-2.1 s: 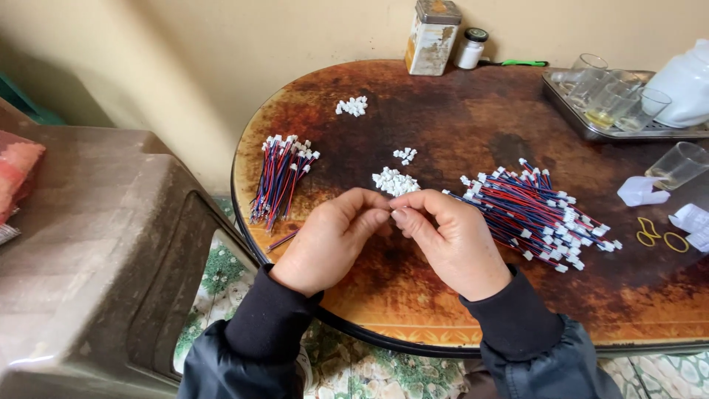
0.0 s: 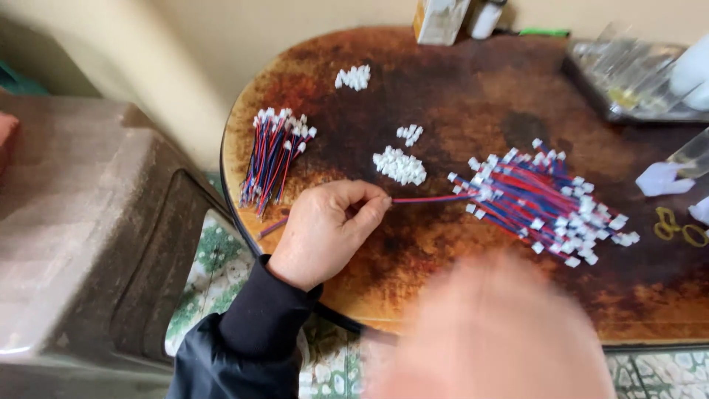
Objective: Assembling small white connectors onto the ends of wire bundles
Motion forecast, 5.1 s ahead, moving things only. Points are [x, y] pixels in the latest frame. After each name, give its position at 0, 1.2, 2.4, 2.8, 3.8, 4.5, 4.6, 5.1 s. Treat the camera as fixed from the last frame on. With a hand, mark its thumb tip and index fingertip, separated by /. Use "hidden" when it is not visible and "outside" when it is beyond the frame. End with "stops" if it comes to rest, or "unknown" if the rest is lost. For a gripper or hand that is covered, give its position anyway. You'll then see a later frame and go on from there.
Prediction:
red and blue wire pair: [415, 199] [395, 194] [469, 209] [443, 211] [444, 214] [426, 227] [424, 228] [414, 228]
left hand: [381, 201]/[384, 211] [383, 196]/[388, 202] [362, 162]/[376, 158] [346, 191]/[343, 183] [377, 200]/[372, 196] [382, 202]/[394, 197] [380, 202]/[392, 199] [378, 206]/[389, 205]
right hand: [289, 124]/[300, 106] [411, 194]/[402, 202] [463, 197]/[457, 203] [438, 202]/[433, 208] [439, 205]/[434, 211] [421, 220]/[419, 226] [419, 219]/[417, 225] [411, 221]/[411, 230]

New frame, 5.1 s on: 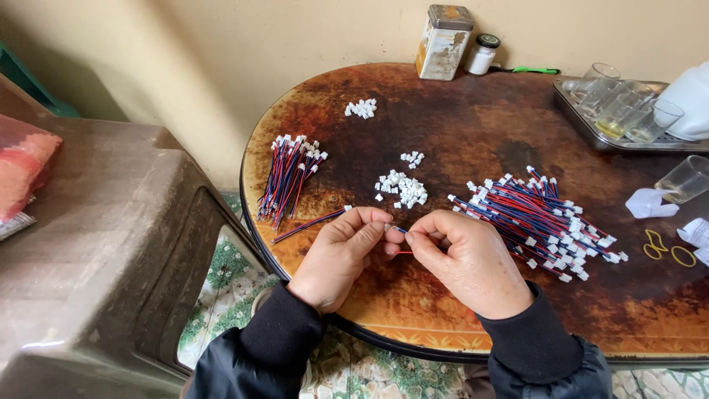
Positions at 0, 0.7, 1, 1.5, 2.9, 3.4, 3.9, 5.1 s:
red and blue wire pair: [414, 242] [415, 247] [415, 248] [415, 247] [408, 241] [404, 243] [396, 231] [400, 231]
right hand: [412, 235]/[412, 243] [413, 238]/[414, 246] [414, 239]/[416, 247] [413, 236]/[415, 245] [410, 234]/[411, 241] [407, 234]/[407, 241] [402, 234]/[395, 231] [408, 225]/[413, 242]

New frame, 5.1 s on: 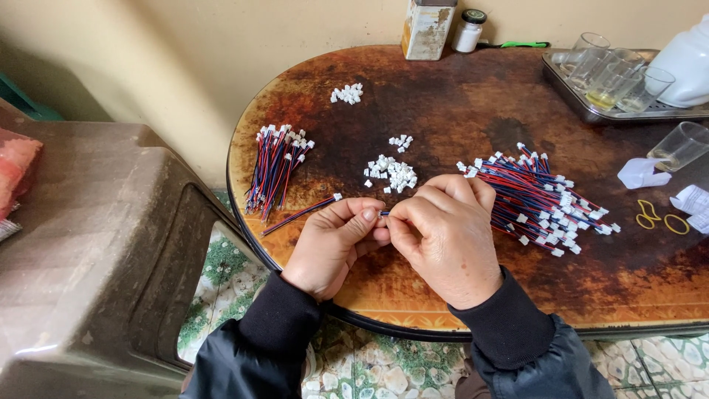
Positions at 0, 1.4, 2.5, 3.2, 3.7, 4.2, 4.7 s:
red and blue wire pair: [300, 214] hidden [396, 217] [395, 216] [395, 215] [425, 221] [432, 223]
left hand: [375, 210]/[383, 207] [373, 202]/[363, 200] [374, 217]/[371, 228] [383, 214]/[384, 217] [385, 212]/[386, 215] [381, 186]/[385, 181] [385, 188]/[381, 187]
right hand: [395, 209]/[400, 226] [394, 194]/[388, 191] [416, 206]/[417, 197] [406, 215]/[401, 217] [406, 216]/[396, 213] [430, 211]/[425, 218] [435, 215]/[433, 221]

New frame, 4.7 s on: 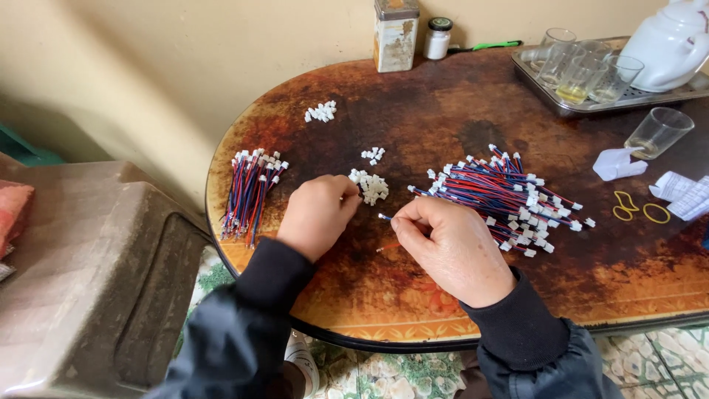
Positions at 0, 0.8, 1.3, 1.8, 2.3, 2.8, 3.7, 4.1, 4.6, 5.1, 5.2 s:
red and blue wire pair: [399, 232] [383, 243] [382, 242] [384, 245] [385, 245] [383, 244] [382, 245] [381, 244] [380, 246] [383, 239] [381, 240]
left hand: [356, 200]/[354, 199] [363, 231]/[367, 230] [363, 225]/[368, 232] [355, 225]/[365, 225] [356, 227]/[367, 226] [361, 229]/[369, 227] [362, 228]/[368, 224] [363, 231]/[370, 228] [363, 230]/[370, 229] [350, 224]/[357, 222] [361, 229]/[367, 229]
right hand: [399, 224]/[399, 230] [378, 228]/[377, 241] [376, 228]/[375, 240] [380, 229]/[382, 243] [381, 232]/[382, 244] [382, 229]/[384, 240] [378, 233]/[380, 241] [379, 233]/[380, 241] [378, 234]/[379, 240] [384, 225]/[382, 237] [380, 229]/[380, 240]

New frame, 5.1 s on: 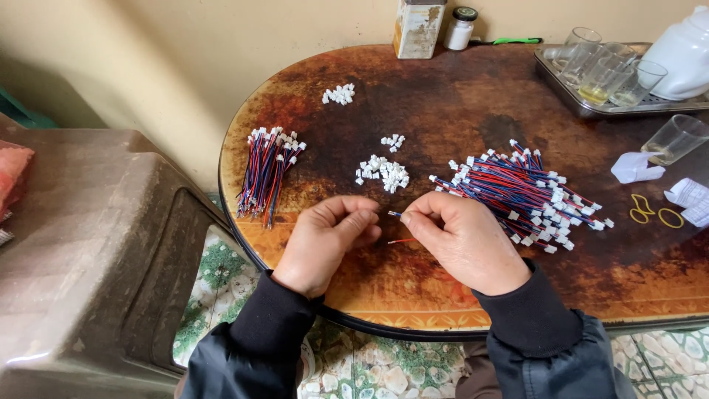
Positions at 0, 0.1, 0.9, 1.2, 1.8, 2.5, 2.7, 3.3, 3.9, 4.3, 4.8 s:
red and blue wire pair: [408, 227] [405, 229] [398, 226] [399, 227] [402, 227] [403, 233] [403, 234] [401, 237] [396, 239] [389, 223] [393, 223]
small white connector: [376, 215] [386, 219] [383, 216] [385, 217] [387, 218] [385, 223] [386, 225] [387, 227] [387, 228] [378, 221] [383, 225]
left hand: [372, 210]/[377, 209] [383, 216]/[388, 217] [382, 210]/[386, 222] [383, 212]/[386, 222] [380, 211]/[388, 216] [377, 214]/[385, 214] [377, 215]/[386, 216] [382, 219]/[388, 218] [384, 218]/[390, 216] [369, 212]/[374, 204] [376, 216]/[378, 208]
right hand: [410, 213]/[406, 225] [406, 217]/[404, 228] [400, 214]/[399, 227] [402, 214]/[400, 228] [403, 215]/[403, 230] [405, 223]/[403, 234] [404, 223]/[403, 232] [400, 225]/[401, 234] [394, 224]/[392, 231] [390, 226]/[382, 237] [399, 222]/[404, 231]

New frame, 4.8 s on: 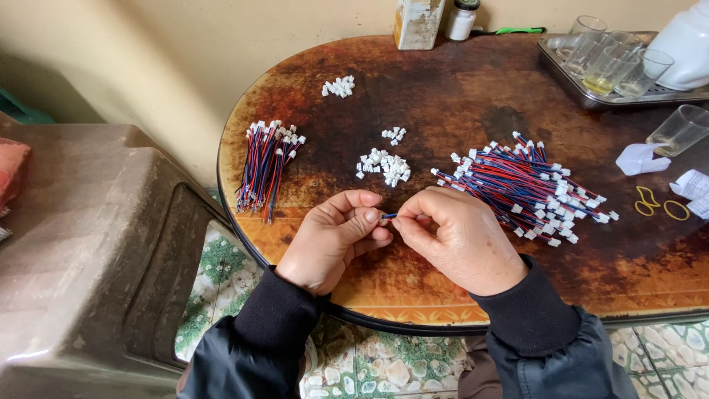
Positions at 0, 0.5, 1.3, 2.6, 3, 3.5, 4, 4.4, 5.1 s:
red and blue wire pair: [392, 217] [393, 218] [389, 217] [385, 215] [383, 214] [485, 172] hidden hidden hidden
red and blue wire pair: hidden hidden hidden hidden hidden hidden hidden [291, 153] [360, 166]
left hand: [375, 211]/[378, 202] [374, 212]/[377, 203] [374, 211]/[375, 202] [374, 208]/[374, 199] [377, 209]/[376, 200] [292, 158]/[286, 152] [300, 153]/[296, 155] [292, 123]/[293, 123] [385, 178]/[383, 162]
right hand: [399, 216]/[403, 225] [399, 217]/[404, 228] [395, 213]/[403, 226] [391, 214]/[398, 227] [388, 215]/[390, 221] [469, 169]/[471, 169] [465, 178]/[470, 172] [420, 184]/[418, 181] [382, 166]/[376, 163]

